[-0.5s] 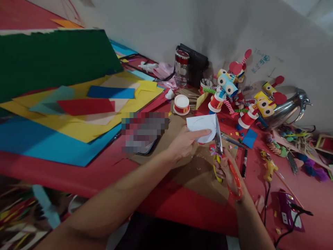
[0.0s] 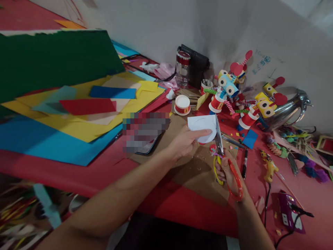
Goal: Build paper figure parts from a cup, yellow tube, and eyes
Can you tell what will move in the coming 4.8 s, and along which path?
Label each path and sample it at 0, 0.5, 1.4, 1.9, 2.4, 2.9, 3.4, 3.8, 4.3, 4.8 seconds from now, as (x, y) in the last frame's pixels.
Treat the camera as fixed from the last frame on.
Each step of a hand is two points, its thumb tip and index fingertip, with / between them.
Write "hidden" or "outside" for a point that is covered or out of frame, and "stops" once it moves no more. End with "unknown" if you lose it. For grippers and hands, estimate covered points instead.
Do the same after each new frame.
left hand: (213, 132)/(210, 118) (213, 131)/(211, 119) (206, 132)/(205, 123) (213, 131)/(209, 123) (217, 136)/(214, 132) (215, 136)/(213, 130) (212, 137)/(210, 131) (209, 137)/(208, 129) (214, 133)/(210, 129) (217, 140)/(214, 134)
right hand: (221, 157)/(217, 162) (222, 156)/(217, 160) (218, 159)/(216, 164) (216, 158)/(212, 156) (219, 157)/(213, 156) (220, 156)/(215, 159) (219, 156)/(215, 160) (217, 158)/(213, 161) (217, 159)/(214, 163) (220, 157)/(217, 164)

